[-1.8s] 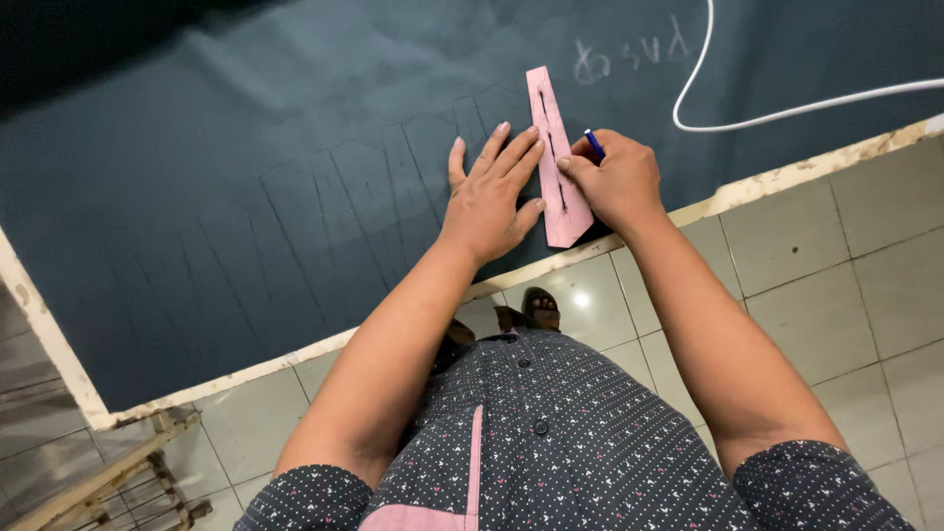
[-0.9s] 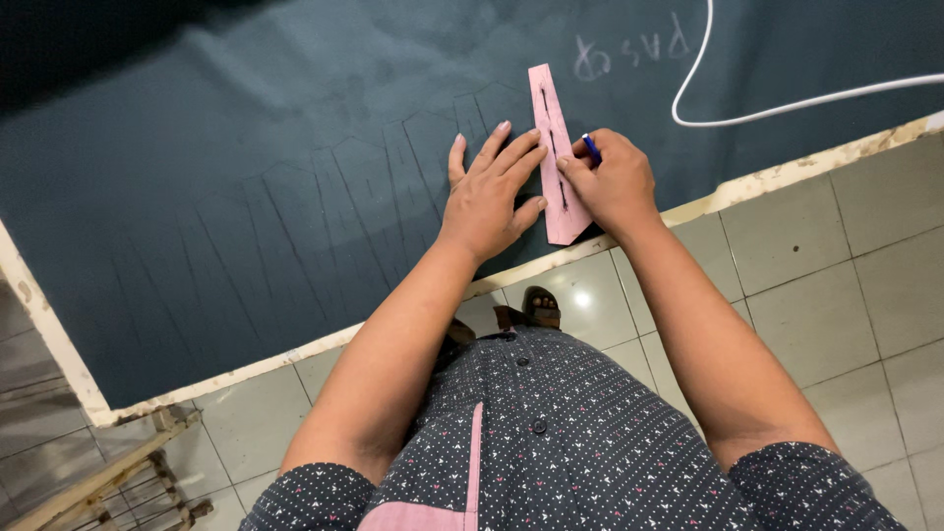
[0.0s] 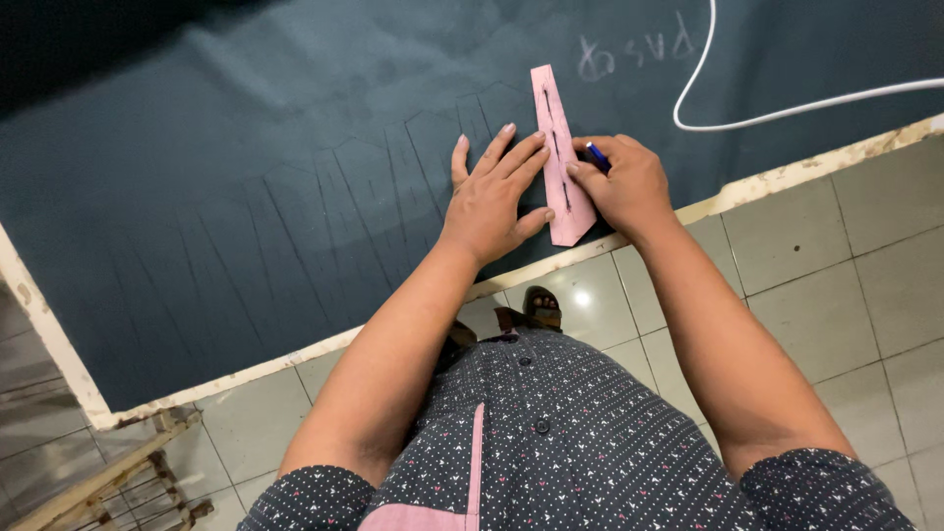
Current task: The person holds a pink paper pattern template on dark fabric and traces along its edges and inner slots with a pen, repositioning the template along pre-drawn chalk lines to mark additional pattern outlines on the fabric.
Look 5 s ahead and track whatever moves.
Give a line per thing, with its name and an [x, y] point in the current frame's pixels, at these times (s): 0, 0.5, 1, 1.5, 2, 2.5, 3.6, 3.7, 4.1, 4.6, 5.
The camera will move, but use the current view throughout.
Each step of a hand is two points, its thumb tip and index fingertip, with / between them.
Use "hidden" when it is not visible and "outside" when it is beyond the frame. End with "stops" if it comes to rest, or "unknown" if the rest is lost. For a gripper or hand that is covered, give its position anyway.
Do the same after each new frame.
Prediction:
blue pen: [599, 158] [597, 167] [577, 155] [562, 82] [573, 30] [623, 165] [587, 261] [605, 243] [600, 207] [599, 150] [600, 142]
left hand: [548, 217]/[544, 152] [551, 216]/[553, 156] [571, 228]/[561, 179] [564, 223]/[569, 193] [561, 216]/[566, 192] [556, 223]/[566, 198] [544, 219]/[551, 178] [545, 217]/[546, 177] stops
right hand: [573, 166]/[577, 144] [574, 174]/[576, 143] [558, 156]/[570, 149] [542, 78]/[559, 73] [554, 22]/[566, 25] [614, 159]/[623, 158] [578, 262]/[582, 251] [590, 243]/[596, 232] [589, 209]/[594, 199] [590, 153]/[595, 138] [589, 138]/[593, 129]

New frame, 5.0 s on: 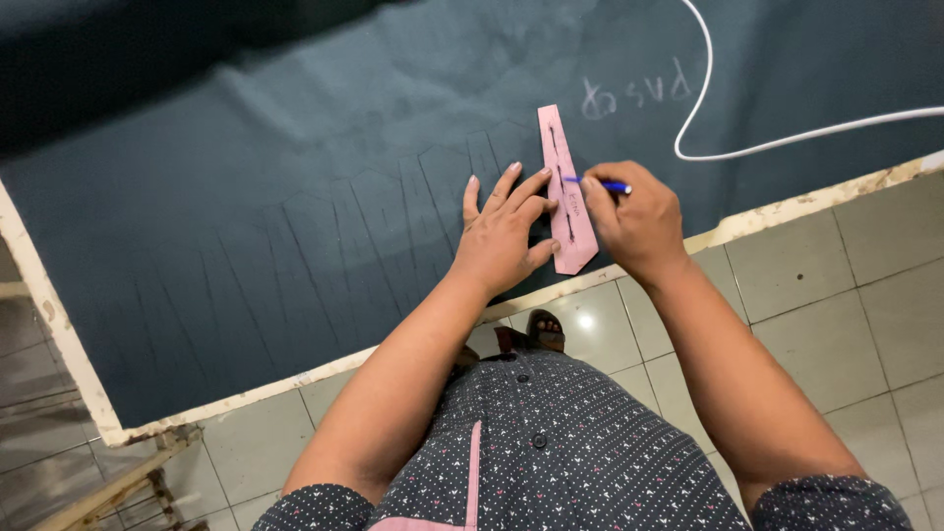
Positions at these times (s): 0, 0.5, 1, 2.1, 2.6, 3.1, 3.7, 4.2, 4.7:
pink paper pattern template: [563, 190] [562, 189] [561, 187] [616, 195] [594, 164] stops
blue pen: [599, 184] [585, 153] [604, 202] [650, 161] [624, 131] [623, 133] stops
left hand: [553, 248]/[548, 211] [551, 250]/[550, 205] [581, 267]/[554, 216] [545, 266]/[534, 221] [595, 219]/[582, 157] [593, 222]/[578, 163] stops
right hand: [588, 180]/[593, 173] [576, 151]/[581, 143] [598, 200]/[600, 199] [619, 180]/[630, 160] [600, 158]/[617, 128] [596, 162]/[612, 134] stops

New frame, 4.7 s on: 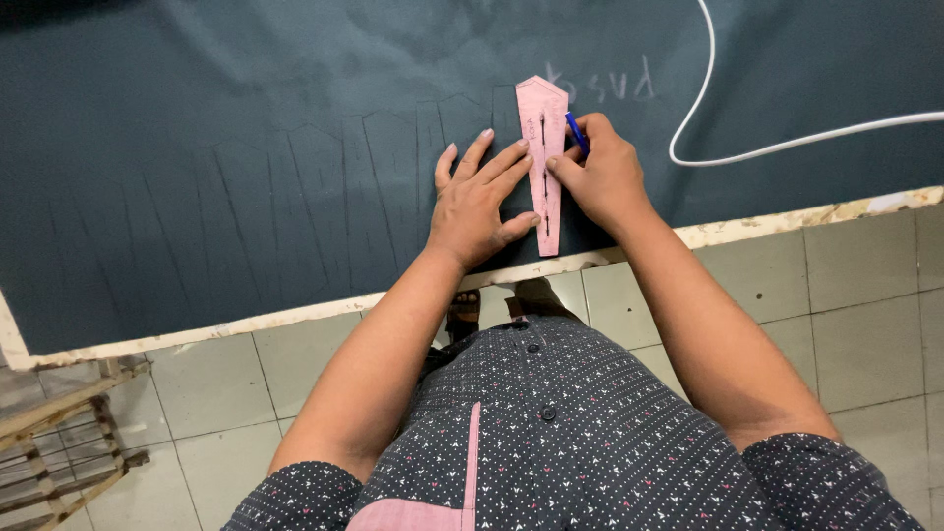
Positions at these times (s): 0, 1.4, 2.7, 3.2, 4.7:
blue pen: [578, 136] [533, 77] [597, 234] [594, 280] [577, 159]
left hand: [535, 221]/[528, 161] [546, 214]/[542, 194] [540, 232]/[543, 183] [537, 237]/[539, 186] [536, 215]/[527, 176]
right hand: [553, 161]/[572, 135] [512, 79]/[528, 74] [584, 232]/[590, 225] [580, 281]/[585, 273] [566, 161]/[571, 154]

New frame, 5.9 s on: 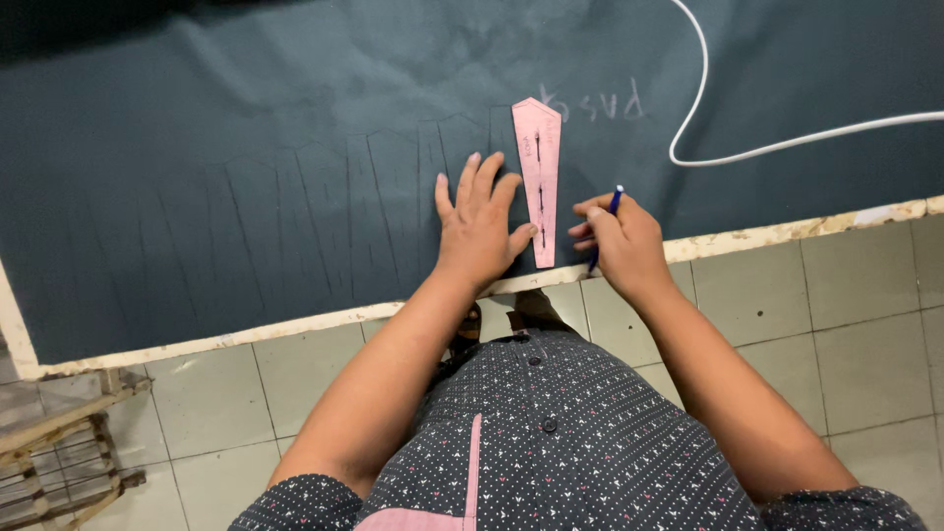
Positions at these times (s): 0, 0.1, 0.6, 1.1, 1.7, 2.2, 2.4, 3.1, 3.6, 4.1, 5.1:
pink paper pattern template: [540, 178] [540, 178] [552, 197] [579, 174] stops
blue pen: [606, 226] [598, 228] [623, 165] [607, 156] [609, 161] [608, 164] [607, 164] [609, 168] [605, 172] [601, 160] [594, 68]
left hand: [532, 231]/[515, 179] [532, 232]/[522, 184] [516, 227]/[513, 183] [559, 218]/[562, 156] [559, 220]/[564, 158] [559, 222]/[564, 159] [560, 221]/[566, 158] [562, 221]/[568, 159] [564, 220]/[569, 158] [578, 240]/[571, 188] [576, 240]/[574, 221]
right hand: [597, 206]/[583, 206] [589, 205]/[577, 196] [596, 173]/[588, 174] [585, 170]/[599, 153] [583, 182]/[601, 163] [584, 182]/[602, 162] [584, 183]/[603, 164] [586, 181]/[603, 172] [585, 183]/[601, 175] [581, 159]/[591, 155] [578, 64]/[587, 64]

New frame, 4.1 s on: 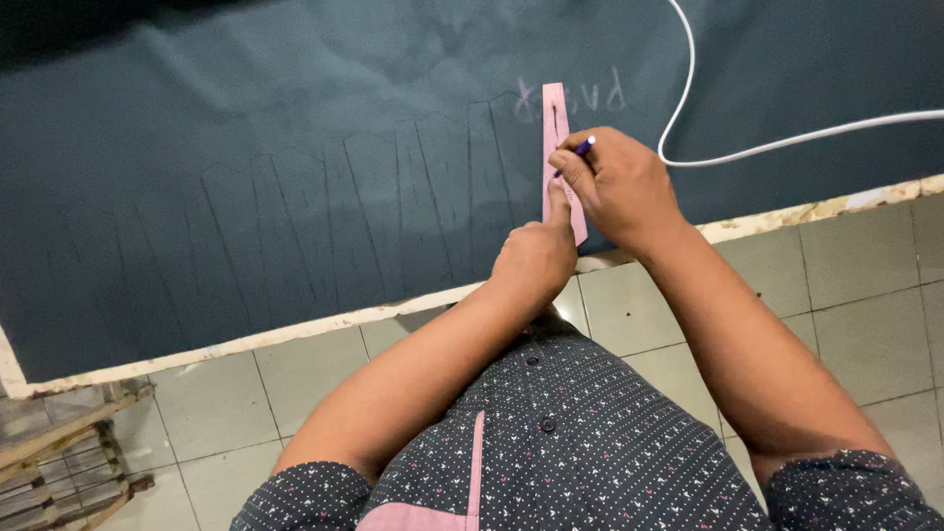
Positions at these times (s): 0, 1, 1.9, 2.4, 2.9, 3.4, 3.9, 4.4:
pink paper pattern template: [559, 168] [558, 173] [566, 187] stops
blue pen: [575, 156] [565, 60] [627, 257] [602, 295] [605, 260] [595, 218] [592, 189] [590, 145]
left hand: [560, 237]/[551, 183] [556, 238]/[554, 218] [545, 238]/[557, 209] [544, 249]/[553, 203] [540, 235]/[548, 201] stops
right hand: [555, 157]/[566, 151] [547, 57]/[557, 56] [616, 258]/[622, 252] [588, 296]/[595, 288] [593, 264]/[599, 252] [583, 219]/[591, 213] [580, 189]/[585, 180] [582, 146]/[586, 132]

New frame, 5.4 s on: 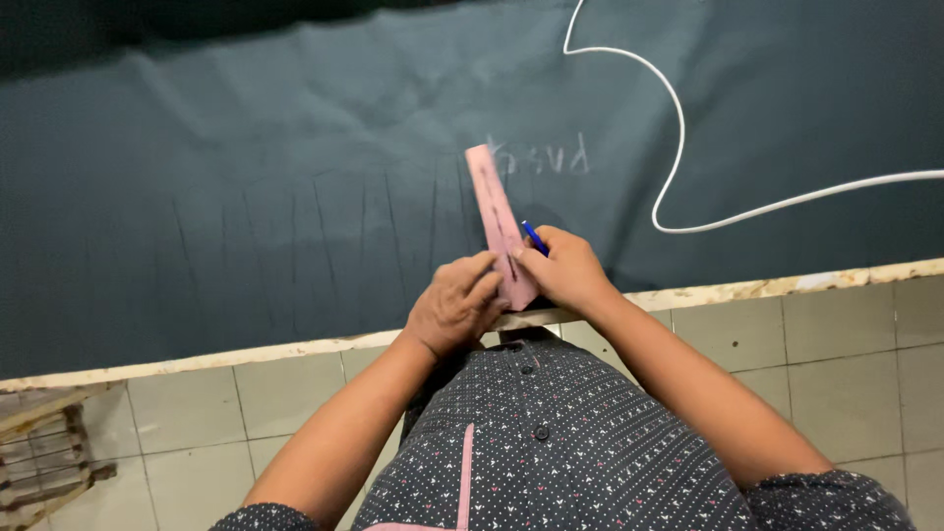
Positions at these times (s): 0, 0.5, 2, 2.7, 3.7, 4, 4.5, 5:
pink paper pattern template: [499, 226] [569, 203] [569, 203] [569, 203] [535, 204] [566, 228] [550, 212] [550, 212]
blue pen: [535, 239] [796, 235] outside outside [618, 214] [609, 216] [594, 190] [590, 194]
left hand: [503, 302]/[500, 275] [511, 297]/[512, 247] [494, 297]/[491, 253] [497, 295]/[494, 246] [487, 190]/[484, 141] [515, 243]/[515, 185] [535, 256]/[533, 184] [534, 258]/[532, 188]
right hand: [517, 250]/[529, 252] [775, 221]/[834, 206] outside outside [585, 228]/[579, 222] [568, 226]/[577, 210] [559, 212]/[574, 194] [557, 216]/[577, 188]

